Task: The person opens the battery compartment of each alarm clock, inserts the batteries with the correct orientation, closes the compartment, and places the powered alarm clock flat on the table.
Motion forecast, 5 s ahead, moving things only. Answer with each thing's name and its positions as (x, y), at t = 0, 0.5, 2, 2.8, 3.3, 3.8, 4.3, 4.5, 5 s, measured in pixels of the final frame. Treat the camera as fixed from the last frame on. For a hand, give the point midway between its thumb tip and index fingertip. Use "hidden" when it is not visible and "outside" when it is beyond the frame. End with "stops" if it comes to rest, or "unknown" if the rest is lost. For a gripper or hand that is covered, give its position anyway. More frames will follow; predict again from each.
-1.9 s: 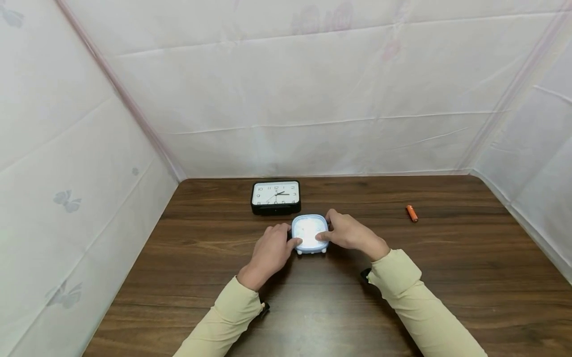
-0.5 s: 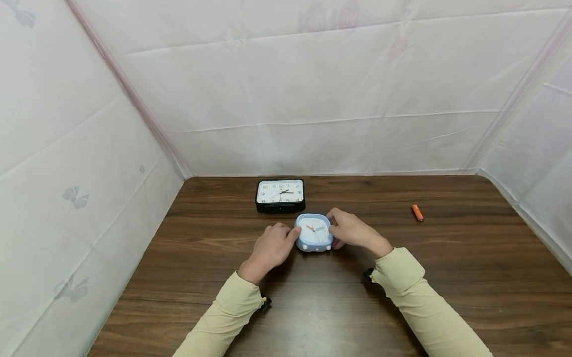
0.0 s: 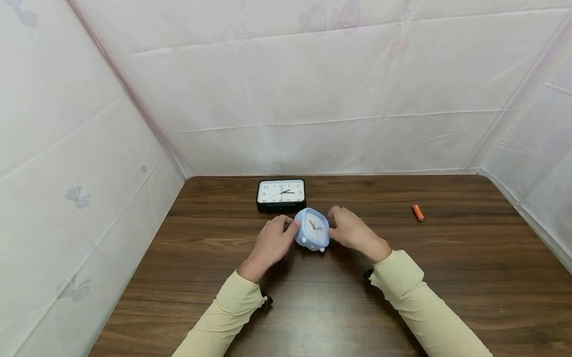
light blue alarm clock: (313, 229) (313, 229) (317, 228) (317, 229) (319, 233) (320, 235) stops
left hand: (290, 224) (291, 223) (298, 232) (296, 238) stops
right hand: (322, 224) (311, 218) (310, 215) (323, 216) (328, 222) (329, 226) (330, 230) (330, 230) (319, 233)

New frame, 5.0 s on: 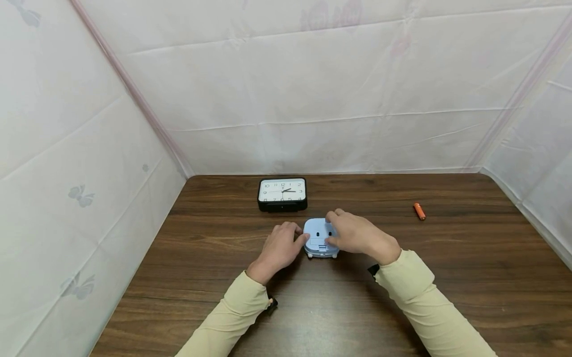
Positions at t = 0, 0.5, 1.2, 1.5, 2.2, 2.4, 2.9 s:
right hand: (320, 232) (316, 241) (315, 242) (316, 242) (319, 245) (320, 244) unknown

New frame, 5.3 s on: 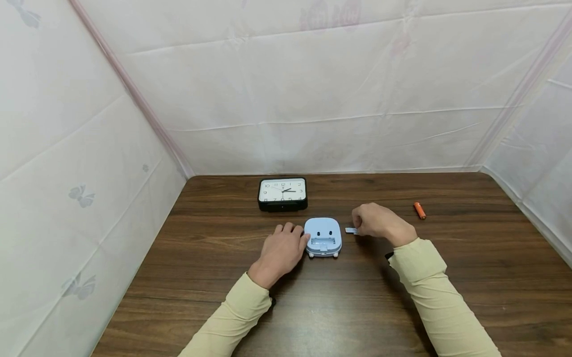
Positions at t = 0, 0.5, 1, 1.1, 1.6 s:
right hand: (354, 230) (362, 217) (378, 204) (381, 202) unknown

